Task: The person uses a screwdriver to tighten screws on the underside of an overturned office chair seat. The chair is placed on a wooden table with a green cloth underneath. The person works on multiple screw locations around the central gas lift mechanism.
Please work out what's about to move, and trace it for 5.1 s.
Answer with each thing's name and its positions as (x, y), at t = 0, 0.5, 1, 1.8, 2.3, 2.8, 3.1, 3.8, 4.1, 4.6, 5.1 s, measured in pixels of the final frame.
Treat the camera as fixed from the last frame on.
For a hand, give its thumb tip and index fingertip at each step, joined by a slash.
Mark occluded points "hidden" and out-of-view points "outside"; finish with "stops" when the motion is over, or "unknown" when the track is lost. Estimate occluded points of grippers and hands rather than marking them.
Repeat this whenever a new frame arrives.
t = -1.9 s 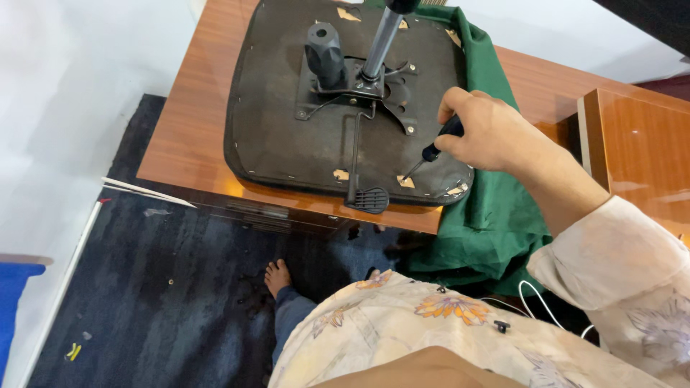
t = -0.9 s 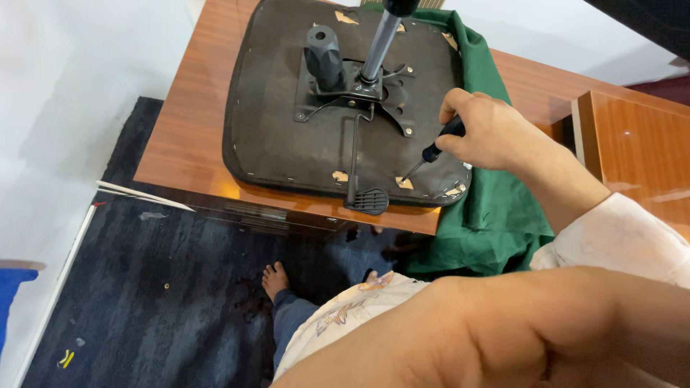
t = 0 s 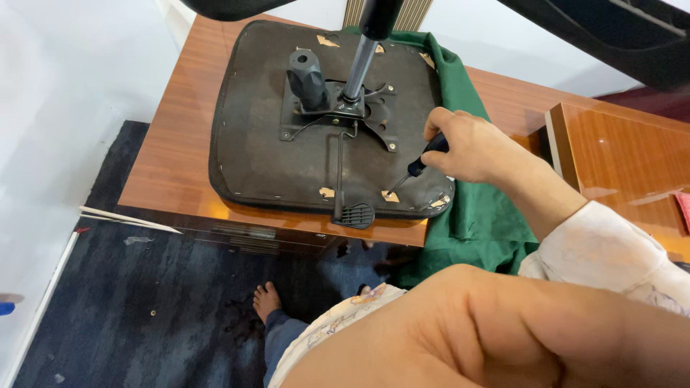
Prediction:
left hand: (541, 349)/(605, 336) (411, 189)/(406, 163) (425, 178)/(416, 161) (382, 213)/(388, 203) (377, 214)/(389, 189) (380, 211)/(389, 186) (418, 186)/(403, 167) (425, 168)/(416, 151) (422, 169)/(416, 156) (423, 175)/(416, 159) (420, 177)/(415, 162)
right hand: (425, 160)/(429, 134) (414, 156)/(428, 142) (411, 161)/(423, 148) (415, 166)/(425, 152) (418, 167)/(422, 147) (407, 161)/(421, 143) (422, 165)/(415, 136) (416, 157)/(417, 147) (417, 163)/(417, 147) (418, 171)/(414, 153) (416, 174)/(406, 159)

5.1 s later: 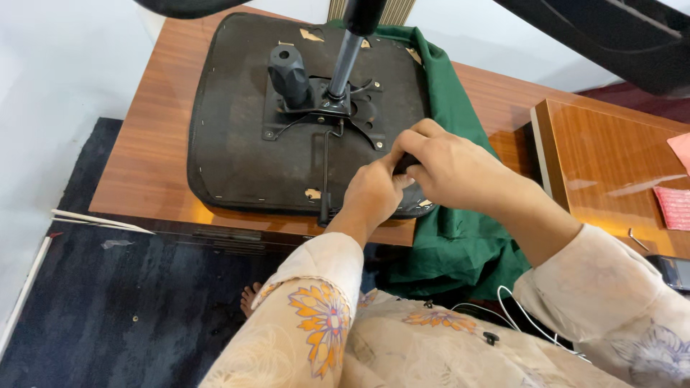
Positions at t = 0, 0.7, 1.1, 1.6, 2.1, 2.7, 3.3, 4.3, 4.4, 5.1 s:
left hand: (411, 175)/(406, 159) (405, 178)/(405, 158) (405, 169)/(406, 161) (408, 176)/(405, 162) (411, 172)/(406, 154) (413, 173)/(407, 151) (412, 175)/(403, 155) (415, 181)/(415, 150) (418, 179)/(415, 147) (413, 173)/(419, 136)
right hand: (408, 174)/(398, 158) (408, 169)/(400, 159) (400, 161)/(405, 145) (395, 163)/(401, 152) (406, 165)/(406, 150) (406, 164)/(409, 148) (408, 158)/(414, 147) (420, 176)/(407, 158) (418, 175)/(408, 158) (412, 172)/(405, 152)

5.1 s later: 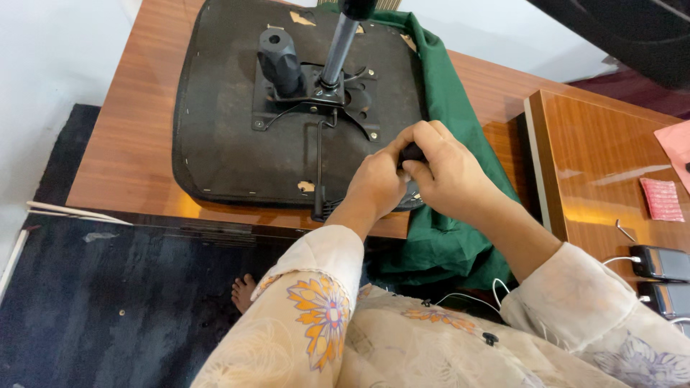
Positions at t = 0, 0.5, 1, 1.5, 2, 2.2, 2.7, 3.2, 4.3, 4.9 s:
left hand: (409, 168)/(416, 131) (409, 170)/(407, 161) (407, 175)/(409, 161) (412, 174)/(410, 161) (413, 169)/(410, 160) (415, 169)/(412, 161) (413, 169)/(412, 156) (411, 172)/(409, 157) (410, 174)/(410, 161) (407, 174)/(404, 160)
right hand: (410, 167)/(403, 146) (402, 154)/(415, 131) (407, 162)/(417, 126) (411, 159)/(420, 122) (410, 158)/(418, 128) (413, 162)/(416, 129) (410, 160)/(424, 128) (414, 162)/(427, 130) (427, 161)/(432, 138) (412, 153)/(427, 136)

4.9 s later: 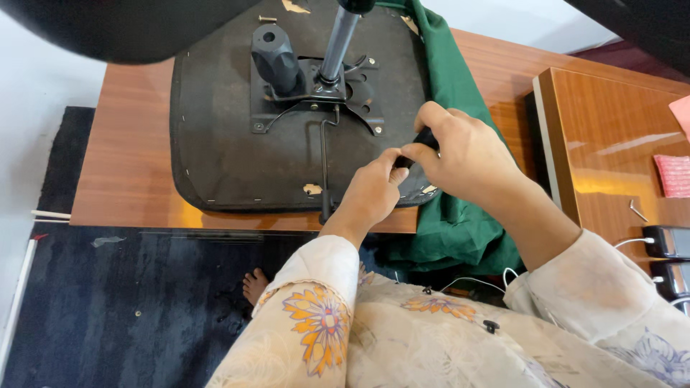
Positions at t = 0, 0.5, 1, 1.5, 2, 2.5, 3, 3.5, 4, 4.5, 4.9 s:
black-handled screwdriver: (406, 160) (414, 162) (407, 157) (410, 162) (409, 157) (414, 151) (411, 155) (397, 156) stops
left hand: (406, 169)/(403, 154) (418, 173)/(409, 163) (406, 164)/(401, 153) (413, 172)/(405, 153) (409, 171)/(404, 158) (410, 172)/(406, 155) (402, 170)/(400, 157) (394, 169)/(394, 153) (393, 173)/(387, 153) (389, 172)/(389, 156) (399, 172)/(389, 159)
right hand: (410, 151)/(425, 131) (424, 168)/(429, 142) (408, 143)/(423, 131) (416, 153)/(446, 145) (418, 166)/(415, 143) (405, 149)/(425, 136) (405, 153)/(414, 135) (398, 161)/(398, 135) (392, 163)/(391, 133) (383, 155)/(396, 126) (398, 166)/(393, 131)

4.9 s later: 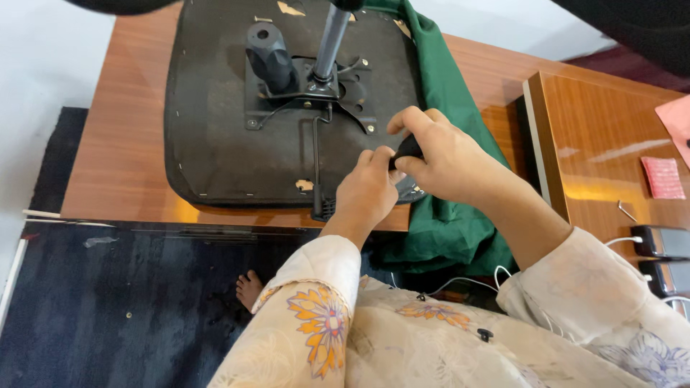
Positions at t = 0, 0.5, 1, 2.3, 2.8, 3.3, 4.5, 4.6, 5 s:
black-handled screwdriver: (399, 157) (399, 163) (395, 165) (409, 165) (414, 163) (406, 159) (416, 157) (415, 155) (402, 154)
left hand: (402, 171)/(392, 158) (399, 173)/(393, 160) (397, 174)/(391, 164) (376, 203)/(373, 188) (377, 198)/(374, 190) (372, 199)/(371, 191) stops
right hand: (402, 164)/(397, 130) (404, 172)/(395, 153) (405, 167)/(407, 146) (416, 166)/(423, 141) (423, 168)/(427, 144) (416, 160)/(420, 134) (427, 147)/(446, 126) (427, 144)/(445, 121) (409, 142)/(423, 120)

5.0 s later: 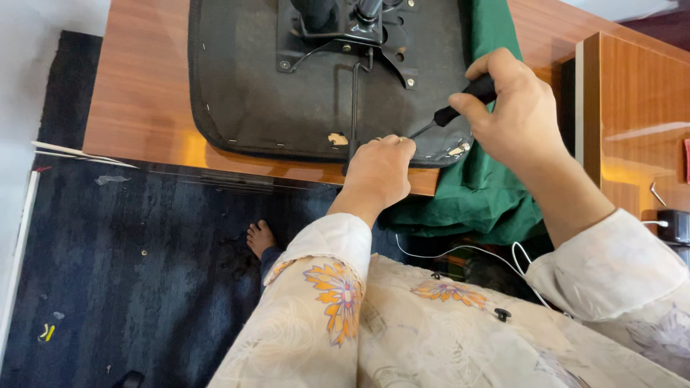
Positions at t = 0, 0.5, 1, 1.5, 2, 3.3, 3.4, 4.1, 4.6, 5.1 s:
black-handled screwdriver: (446, 114) (438, 122) (437, 122) (436, 122) (435, 123) (436, 121) (438, 121) (441, 119) (443, 124) (429, 124)
left hand: (399, 166)/(406, 156) (396, 167)/(403, 160) (395, 165)/(405, 156) (396, 164)/(404, 158) (394, 165)/(404, 159) (386, 164)/(395, 155) (386, 164)/(396, 152) (380, 164)/(392, 151) (373, 167)/(386, 156) (376, 156)/(384, 151)
right hand: (457, 101)/(478, 77) (450, 119)/(460, 88) (448, 127)/(452, 89) (440, 120)/(458, 95) (441, 119)/(453, 100) (444, 111)/(453, 84) (446, 108)/(455, 79) (453, 112)/(459, 77) (459, 118)/(462, 83) (445, 121)/(450, 94)

